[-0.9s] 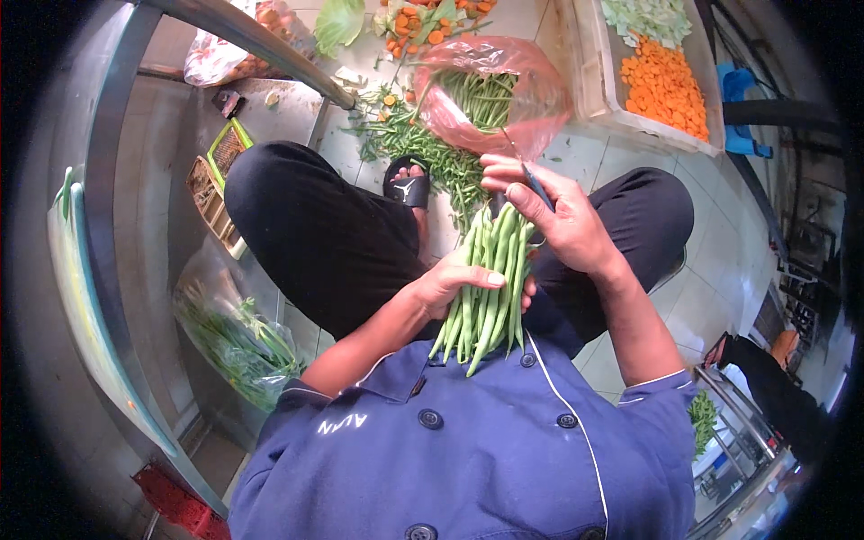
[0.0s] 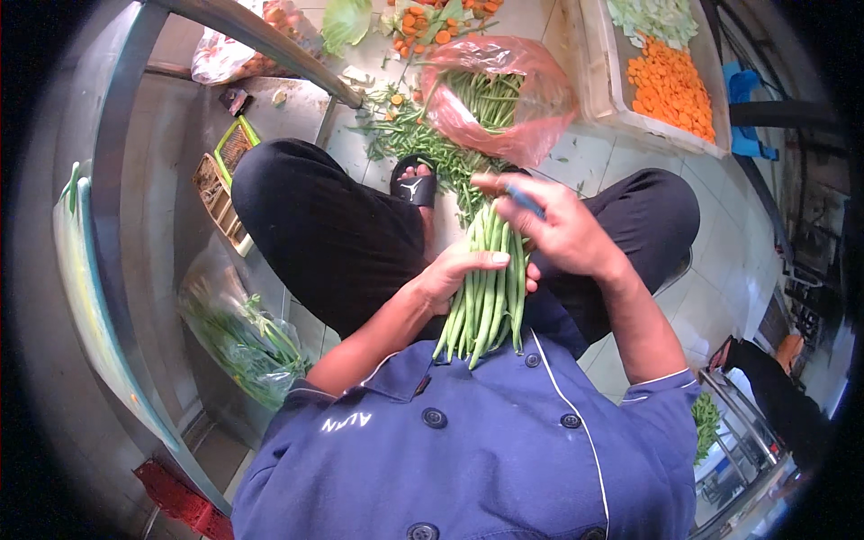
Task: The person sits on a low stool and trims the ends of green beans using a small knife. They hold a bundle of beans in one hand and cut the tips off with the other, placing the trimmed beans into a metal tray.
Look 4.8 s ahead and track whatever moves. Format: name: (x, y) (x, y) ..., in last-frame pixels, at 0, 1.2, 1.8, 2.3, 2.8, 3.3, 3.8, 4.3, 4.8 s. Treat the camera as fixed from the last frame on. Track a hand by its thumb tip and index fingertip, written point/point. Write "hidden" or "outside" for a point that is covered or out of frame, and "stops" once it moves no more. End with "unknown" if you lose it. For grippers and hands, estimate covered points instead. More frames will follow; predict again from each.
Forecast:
bundle of green beans: (487, 279) (470, 280) (477, 277) (479, 276) (481, 276) (479, 283) (467, 260) (463, 238) (455, 233)
small blue-handled knife: (517, 197) (533, 235) (534, 217) (526, 220) (510, 203) (492, 238) (486, 268) (452, 298) (465, 293)
left hand: (505, 256)/(525, 246) (474, 278)/(510, 230) (494, 269)/(509, 232) (494, 267)/(509, 238) (507, 262)/(519, 250) (513, 275)/(511, 257) (487, 225)/(492, 218) (468, 200)/(477, 204) (459, 196)/(465, 196)
right hand: (497, 207)/(488, 186) (507, 259)/(503, 261) (515, 241)/(515, 242) (513, 235)/(500, 199) (505, 217)/(485, 174) (513, 244)/(483, 210) (478, 280)/(490, 265) (480, 303)/(486, 292) (479, 301)/(479, 274)

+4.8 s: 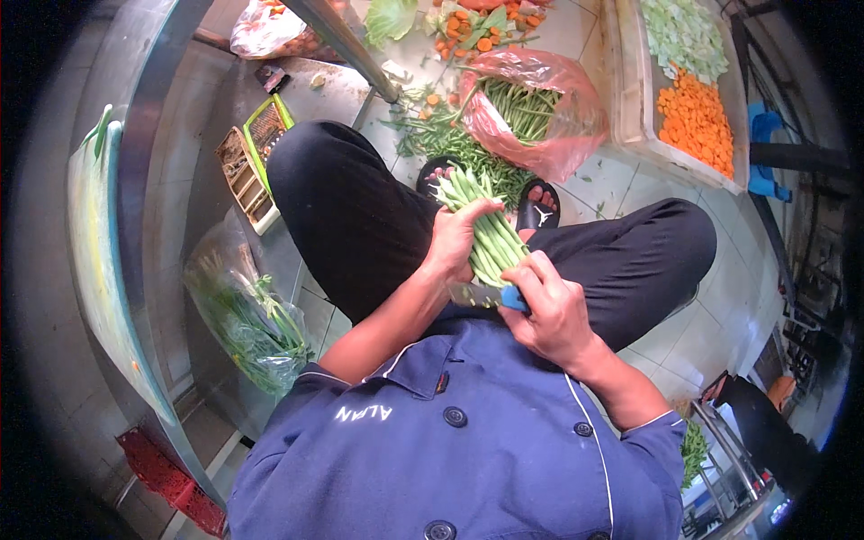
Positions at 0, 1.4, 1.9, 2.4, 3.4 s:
bundle of green beans: (487, 236) (483, 238) (490, 253) (495, 257) (489, 247)
small blue-handled knife: (491, 296) (579, 227) (529, 226) (532, 211) (512, 222)
left hand: (493, 202)/(498, 202) (504, 211)/(496, 194) (519, 239)/(520, 221) (527, 240)/(527, 213) (511, 233)/(506, 220)
right hand: (504, 305)/(508, 279) (549, 237)/(555, 223) (514, 240)/(534, 219) (510, 229)/(521, 222) (535, 246)/(541, 233)

